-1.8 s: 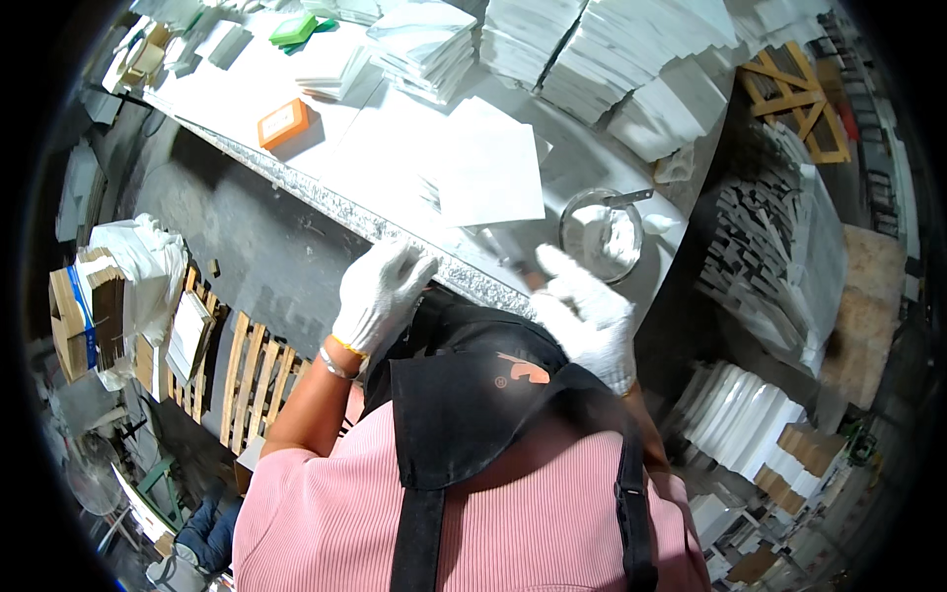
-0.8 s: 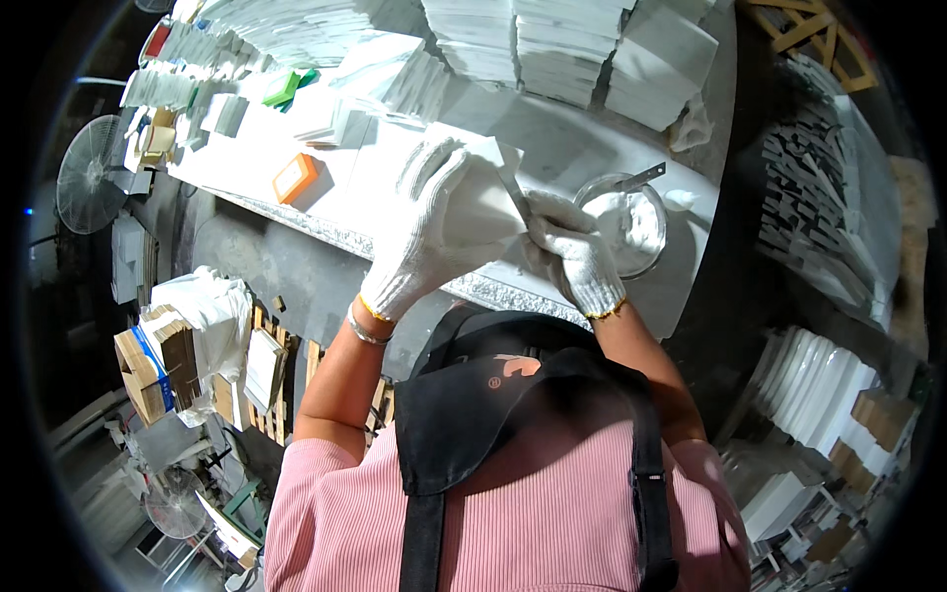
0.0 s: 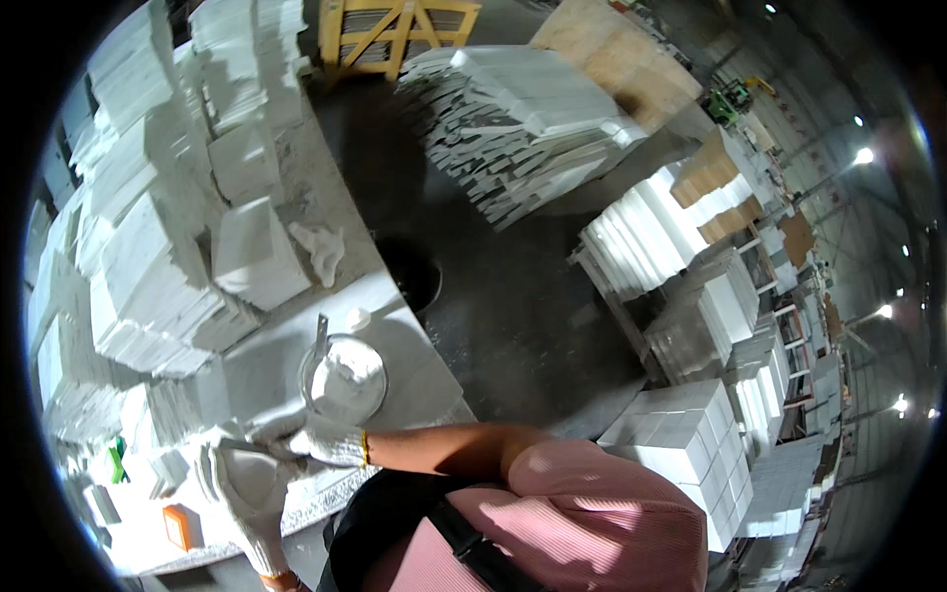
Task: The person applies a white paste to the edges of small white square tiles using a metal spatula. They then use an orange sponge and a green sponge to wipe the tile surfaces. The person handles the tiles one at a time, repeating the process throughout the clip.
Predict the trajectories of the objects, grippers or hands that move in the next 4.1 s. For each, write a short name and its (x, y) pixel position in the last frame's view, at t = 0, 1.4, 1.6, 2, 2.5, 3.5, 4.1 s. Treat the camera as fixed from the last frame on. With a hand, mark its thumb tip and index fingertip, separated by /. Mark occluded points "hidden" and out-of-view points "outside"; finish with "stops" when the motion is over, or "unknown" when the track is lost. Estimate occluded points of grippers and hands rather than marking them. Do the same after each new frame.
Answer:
white square marble tile: (252, 471) (239, 473) (238, 472) (234, 480) (243, 471) (232, 463) (237, 457)
metal spatula blade: (275, 450) (242, 454) (244, 450) (246, 443) (263, 427) (229, 400) (233, 467)
left hand: (270, 475)/(210, 450) (276, 490)/(225, 471) (277, 490)/(225, 469) (252, 492)/(223, 471) (278, 496)/(225, 461) (228, 482)/(216, 456) (233, 476)/(217, 449)
right hand: (276, 450)/(255, 441) (282, 458)/(259, 449) (287, 455)/(263, 447) (287, 455)/(269, 449) (290, 430)/(280, 418) (259, 393)/(230, 389) (239, 435)/(217, 442)

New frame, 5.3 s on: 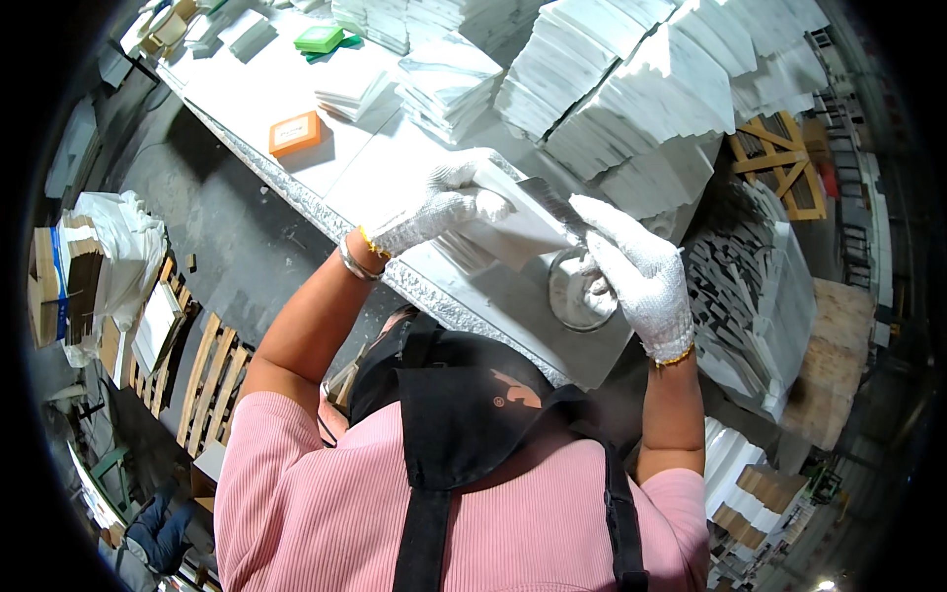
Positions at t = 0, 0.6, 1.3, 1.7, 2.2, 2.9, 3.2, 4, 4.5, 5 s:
white square marble tile: (518, 218) (514, 217) (513, 215) (512, 216) (512, 204) (515, 213) (505, 211) (491, 217) stops
metal spatula blade: (555, 206) (559, 207) (556, 197) (543, 195) (571, 227) (596, 258) (603, 258) (549, 269) (512, 280) (604, 309)
left hand: (500, 216)/(512, 188) (497, 217)/(512, 196) (496, 218)/(512, 195) (491, 219)/(509, 195) (486, 212)/(500, 194) (491, 220)/(527, 203) (496, 232)/(526, 219) (527, 304)/(531, 248) (508, 300)/(504, 286) (361, 237)/(360, 249)
right hand: (593, 241)/(576, 208) (583, 241)/(573, 202) (580, 250)/(579, 208) (557, 248)/(561, 205) (511, 273)/(511, 229) (603, 282)/(595, 286) (604, 286)/(597, 284) (557, 299)/(564, 267) (519, 325)/(523, 272) (609, 340)/(617, 303)

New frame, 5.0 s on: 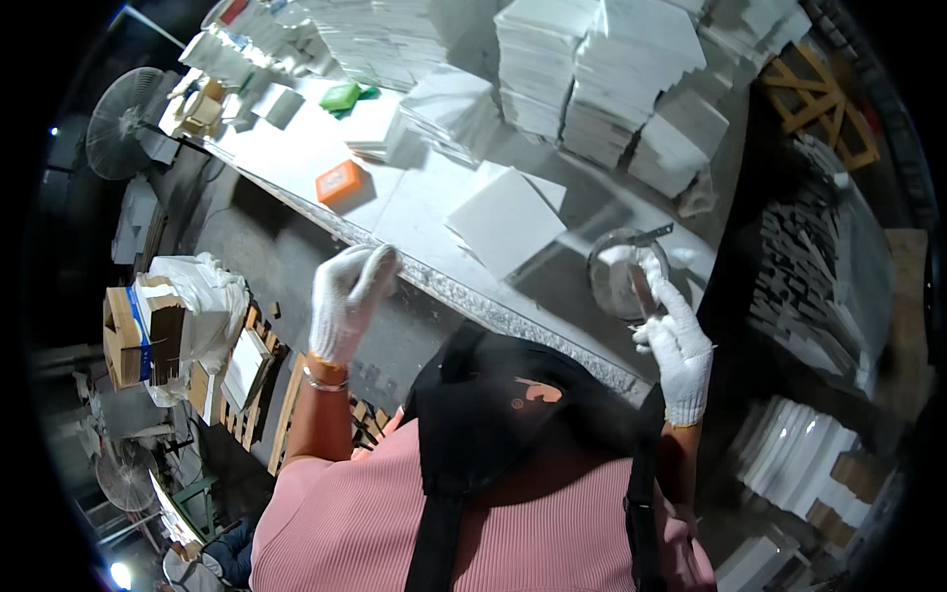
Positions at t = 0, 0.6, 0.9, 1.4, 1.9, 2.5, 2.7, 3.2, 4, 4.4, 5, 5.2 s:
white square marble tile: (506, 223) (510, 222) (514, 222) (532, 235) (497, 214) (526, 226) stops
metal spatula blade: (642, 292) (541, 229) (613, 281) (636, 312) hidden hidden hidden hidden hidden hidden hidden hidden
orange sponge block: (339, 182) (339, 182) (339, 182) (339, 182) (339, 182) (339, 182) (339, 182) (391, 246) (653, 298) (602, 266) (593, 233) (585, 262)
left hand: (394, 254)/(398, 266) (525, 285)/(489, 191) (525, 271)/(497, 182) (514, 266)/(532, 180) (484, 263)/(481, 162) (407, 192)/(394, 142) (354, 192)/(343, 157) (354, 228)/(393, 223) (540, 287)/(538, 240) (526, 272)/(528, 189) stops
right hand: (652, 324)/(656, 284) (572, 256)/(563, 232) (630, 303)/(625, 283) (649, 316)/(647, 307) (605, 299)/(610, 277) (630, 305)/(635, 282) (625, 305)/(632, 286) (625, 318)/(631, 287) (663, 318)/(662, 239) (604, 260)/(621, 225) (582, 236)/(605, 204) (573, 256)/(607, 209)

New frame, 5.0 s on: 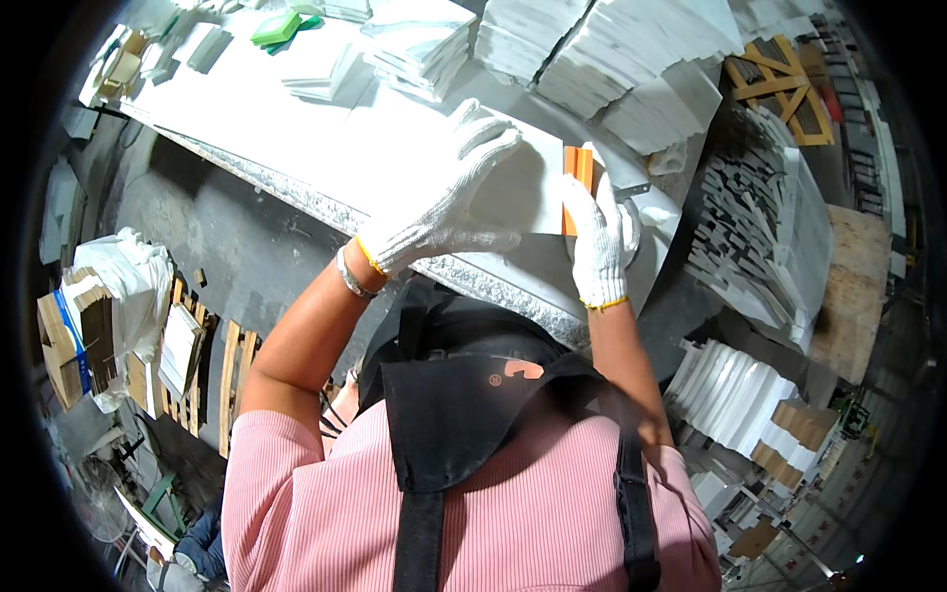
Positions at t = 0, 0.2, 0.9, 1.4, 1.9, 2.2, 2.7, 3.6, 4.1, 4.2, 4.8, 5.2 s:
white square marble tile: (511, 181) (508, 181) (506, 185) (511, 185) (511, 187) (512, 182) (503, 193) (509, 212) stops
orange sponge block: (579, 189) (575, 223) (574, 225) (577, 198) (584, 198) (576, 191) (589, 207) (580, 209) (579, 183) stops
left hand: (506, 235)/(515, 142) (506, 233)/(513, 142) (501, 238)/(515, 147) (497, 233)/(514, 142) (499, 232)/(514, 142) (500, 229)/(516, 137) (493, 259)/(479, 151) (506, 257)/(529, 170) (508, 258)/(528, 169) (508, 259)/(528, 170) (508, 257)/(529, 167) (506, 263)/(535, 166)
right hand: (568, 192)/(588, 157) (561, 216)/(597, 165) (561, 223)/(599, 167) (563, 200)/(589, 158) (567, 194)/(594, 154) (572, 187)/(593, 152) (604, 200)/(601, 178) (582, 194)/(603, 165) (577, 182)/(601, 157) (579, 183)/(603, 158) (569, 195)/(593, 161) (588, 173)/(594, 159)

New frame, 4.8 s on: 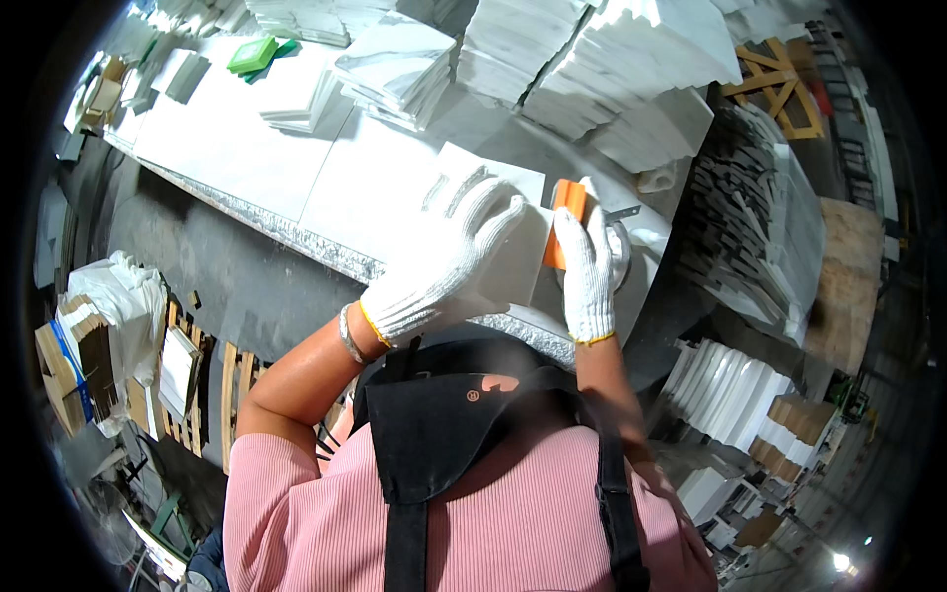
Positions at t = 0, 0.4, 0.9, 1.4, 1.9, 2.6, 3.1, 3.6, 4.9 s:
white square marble tile: (497, 252) (499, 250) (495, 249) (495, 249) (495, 249) (488, 245) (494, 244) (497, 246) (491, 229)
orange sponge block: (565, 223) (568, 217) (535, 148) (540, 154) stops
green sponge block: (252, 56) (252, 56) (252, 56) (273, 64) (320, 83) (599, 253) (559, 250) (568, 211) (572, 251)
left hand: (499, 293)/(517, 205) (497, 299)/(523, 205) (295, 121)/(267, 95) (272, 65)/(276, 39) (305, 120)/(296, 44) (481, 304)/(497, 210) (495, 295)/(501, 214) (495, 299)/(505, 219) (475, 278)/(498, 206)
right hand: (557, 228)/(581, 190) (577, 203)/(582, 183) (536, 159)/(550, 123) (604, 200)/(612, 168) (635, 190)/(618, 139) (622, 251)/(612, 229) (569, 236)/(583, 199) (568, 209)/(589, 176) (574, 250)/(583, 190)

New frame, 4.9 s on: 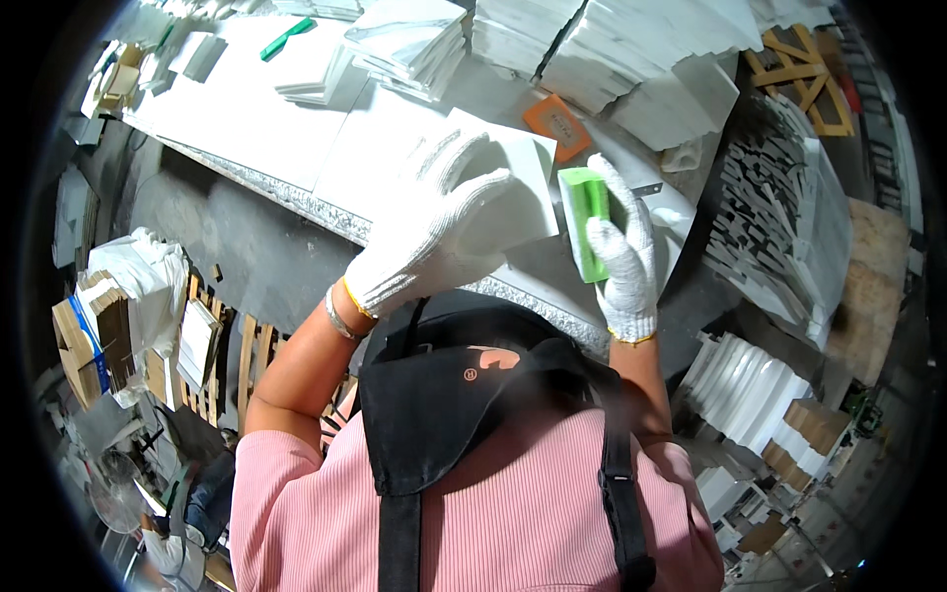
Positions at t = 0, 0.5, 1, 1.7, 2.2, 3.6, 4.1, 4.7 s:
white square marble tile: (500, 197) (513, 211) (517, 207) (514, 203) (533, 224) (571, 281) (599, 304) (609, 307)
green sponge block: (586, 223) (606, 226) (588, 236) (540, 254) hidden hidden hidden (534, 234)
left hand: (484, 249)/(507, 173) (500, 253)/(531, 192) (500, 252)/(530, 191) (501, 246)/(530, 156) (524, 286)/(533, 174) (508, 224)/(572, 246) (561, 361)/(606, 266) (575, 314)/(568, 232)
right hand: (589, 223)/(601, 161) (608, 224)/(614, 168) (576, 240)/(606, 174) (573, 209)/(564, 188) (633, 173)/(636, 141) (629, 298)/(641, 250) (678, 303)/(683, 253) (627, 327)/(627, 304)

